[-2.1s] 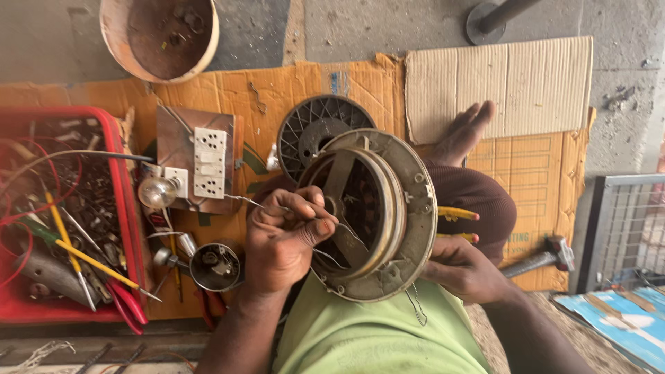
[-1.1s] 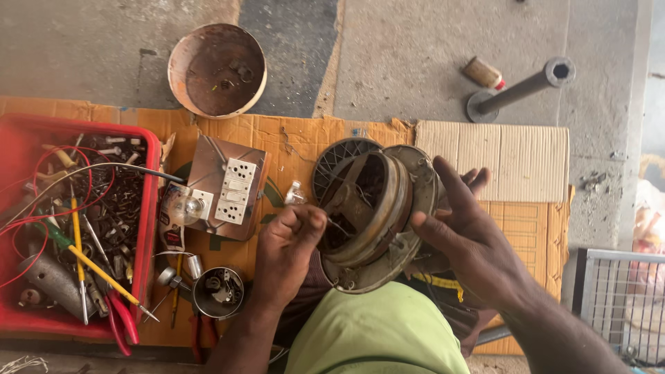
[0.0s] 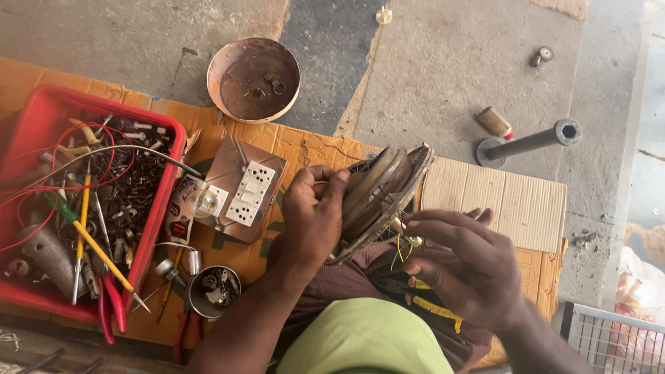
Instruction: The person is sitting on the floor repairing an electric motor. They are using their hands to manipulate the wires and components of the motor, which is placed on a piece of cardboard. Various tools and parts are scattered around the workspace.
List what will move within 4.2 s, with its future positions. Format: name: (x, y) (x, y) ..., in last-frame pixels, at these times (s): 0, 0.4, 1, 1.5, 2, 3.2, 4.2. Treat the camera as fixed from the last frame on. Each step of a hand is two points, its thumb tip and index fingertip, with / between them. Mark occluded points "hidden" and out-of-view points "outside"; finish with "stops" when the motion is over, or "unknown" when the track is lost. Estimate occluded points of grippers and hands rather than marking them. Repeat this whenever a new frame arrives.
round metal fan motor with wires: (376, 204) (383, 201) (386, 205) (382, 201) (386, 198) (376, 203) (365, 193)
left hand: (344, 173)/(339, 174) (348, 165)/(342, 167) (349, 159)/(347, 162) (341, 150)/(338, 153) (331, 134)/(333, 137) (334, 161)/(342, 166) (299, 149)/(298, 154)
right hand: (406, 267)/(411, 237) (443, 241)/(436, 227) (425, 235)/(423, 226) (442, 254)/(430, 234) (431, 244)/(419, 236) (414, 223)/(405, 221) (415, 231)/(405, 219)

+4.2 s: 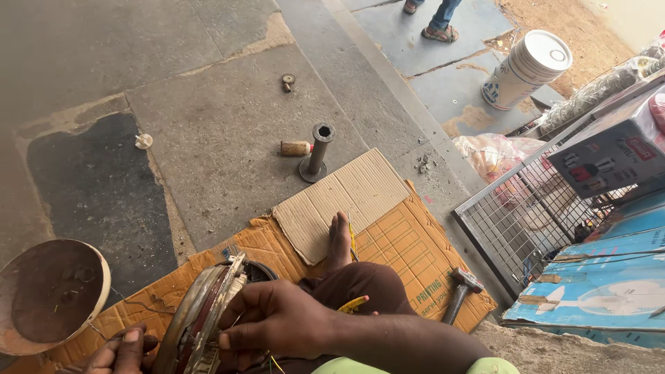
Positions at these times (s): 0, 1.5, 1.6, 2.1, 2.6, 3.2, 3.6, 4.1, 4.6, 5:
round metal fan motor with wires: (208, 317) (204, 324) (204, 325) (201, 327) (208, 323) (220, 330) (220, 345) (226, 337) (221, 345) (200, 345)
left hand: (132, 328)/(140, 330) (128, 316)/(145, 313) (128, 317)/(146, 313) (151, 319)/(137, 313) (159, 318)/(148, 313) (179, 354)/(172, 353) outside/(187, 362) (217, 371)/(197, 359) outside/(199, 363) outside/(176, 368)
right hand: (227, 338)/(220, 331) (259, 312)/(255, 336) (260, 316)/(262, 331) (262, 312)/(257, 312) (265, 299)/(258, 302) (279, 321)/(272, 319) (269, 353)/(265, 355) (270, 338)/(269, 344) (256, 354)/(254, 356) (240, 348)/(238, 340)

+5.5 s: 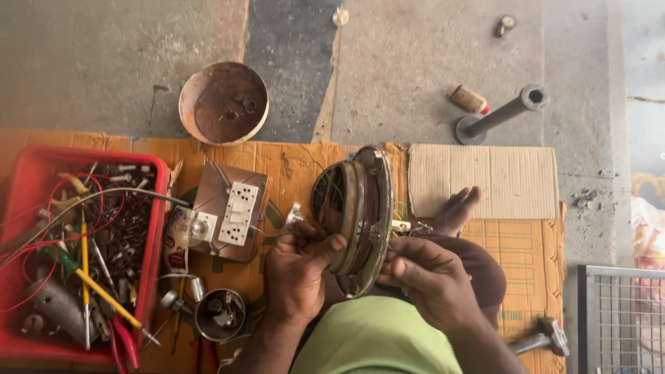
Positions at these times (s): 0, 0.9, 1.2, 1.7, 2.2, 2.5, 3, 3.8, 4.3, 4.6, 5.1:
round metal fan motor with wires: (359, 220) (344, 234) (338, 222) (340, 213) (342, 208) (338, 212) (345, 209) (347, 235) (356, 231) (357, 234) (351, 237)
left hand: (335, 244)/(316, 232) (322, 242)/(304, 229) (282, 194)/(294, 189) (286, 155)/(293, 150) (284, 146)/(289, 143) (278, 146)/(283, 144) (282, 143)/(287, 141) (353, 166)/(351, 168) (388, 180)/(374, 179) (376, 169)/(367, 181) (371, 168)/(352, 181)
right hand: (404, 266)/(392, 250) (378, 273)/(368, 215) (371, 259)/(365, 213) (365, 238)/(364, 205) (377, 238)/(363, 202) (364, 239)/(356, 205) (367, 235)/(365, 219) (392, 282)/(392, 265) (398, 272)/(403, 244) (399, 276)/(405, 245) (390, 279)/(401, 249)

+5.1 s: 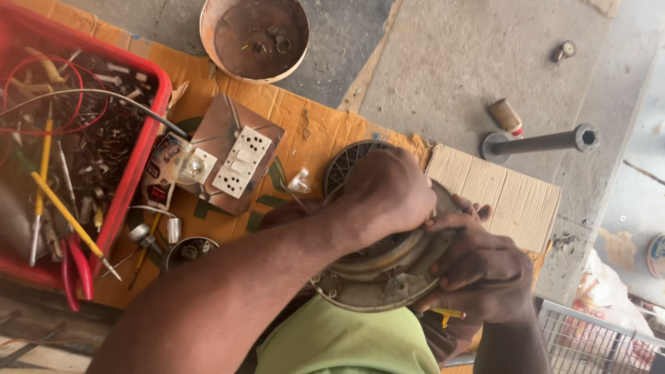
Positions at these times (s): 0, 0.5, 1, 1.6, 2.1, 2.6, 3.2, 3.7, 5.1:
round metal fan motor with wires: (387, 249) (379, 212) (387, 202) (384, 202) (383, 204) (387, 199) (406, 203) (397, 202) (390, 191)
left hand: (430, 181)/(398, 184) (378, 108)/(381, 133) (366, 101)/(371, 129) (366, 101)/(369, 127) (368, 96)/(370, 121) (353, 104)/(359, 119) (407, 172)/(385, 167) (373, 212)/(353, 203) (375, 199)/(383, 210)
right hand: (427, 317)/(453, 292) (429, 241)/(436, 205) (459, 234)/(447, 204) (464, 213)/(429, 244) (447, 239)/(434, 223) (443, 232)/(439, 218) (468, 227)/(465, 214) (463, 229)/(460, 216) (451, 184)/(451, 145)

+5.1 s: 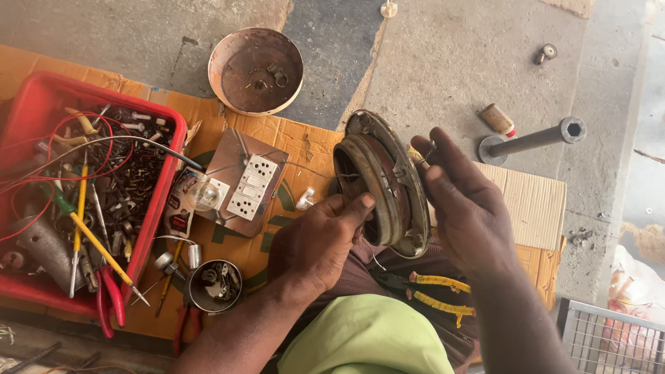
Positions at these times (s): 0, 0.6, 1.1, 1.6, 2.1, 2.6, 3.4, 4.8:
round metal fan motor with wires: (382, 185) (385, 187) (389, 180) (383, 181) (391, 182) (386, 191) (411, 222) (423, 214)
left hand: (370, 193)/(380, 204) (371, 205)/(360, 224) (379, 200)/(372, 220) (393, 208)/(385, 223) (384, 206)/(386, 223) (375, 214)/(375, 229) (390, 247)/(369, 267) (408, 238)/(400, 227)
right hand: (435, 170)/(432, 136) (434, 175)/(435, 158) (412, 204)/(452, 151) (426, 167)/(436, 161) (430, 174)/(427, 159) (430, 160)/(414, 145) (457, 269)/(448, 240) (465, 253)/(456, 238)

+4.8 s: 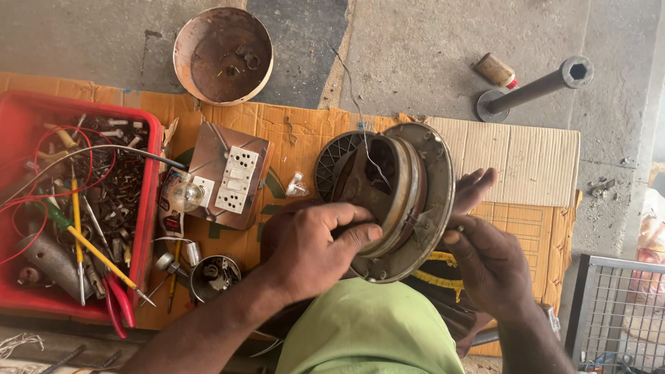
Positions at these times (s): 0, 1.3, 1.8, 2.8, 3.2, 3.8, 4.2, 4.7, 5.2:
round metal fan motor with wires: (398, 202) (362, 178) (358, 176) (358, 181) (363, 183) (392, 182) (390, 204) (392, 200) (390, 182)
left hand: (379, 231)/(374, 218) (342, 201)/(334, 204) (337, 197)/(331, 199) (333, 200)/(315, 212) (345, 203)/(334, 215) (376, 249)/(356, 217) (383, 233)/(387, 156) (395, 228)/(405, 148) (402, 219)/(383, 125)
right hand: (448, 237)/(439, 221) (416, 184)/(413, 175) (404, 178)/(405, 168) (406, 173)/(397, 169) (415, 176)/(413, 166) (440, 181)/(451, 135) (416, 205)/(422, 151) (417, 248)/(422, 228) (421, 200)/(411, 224)

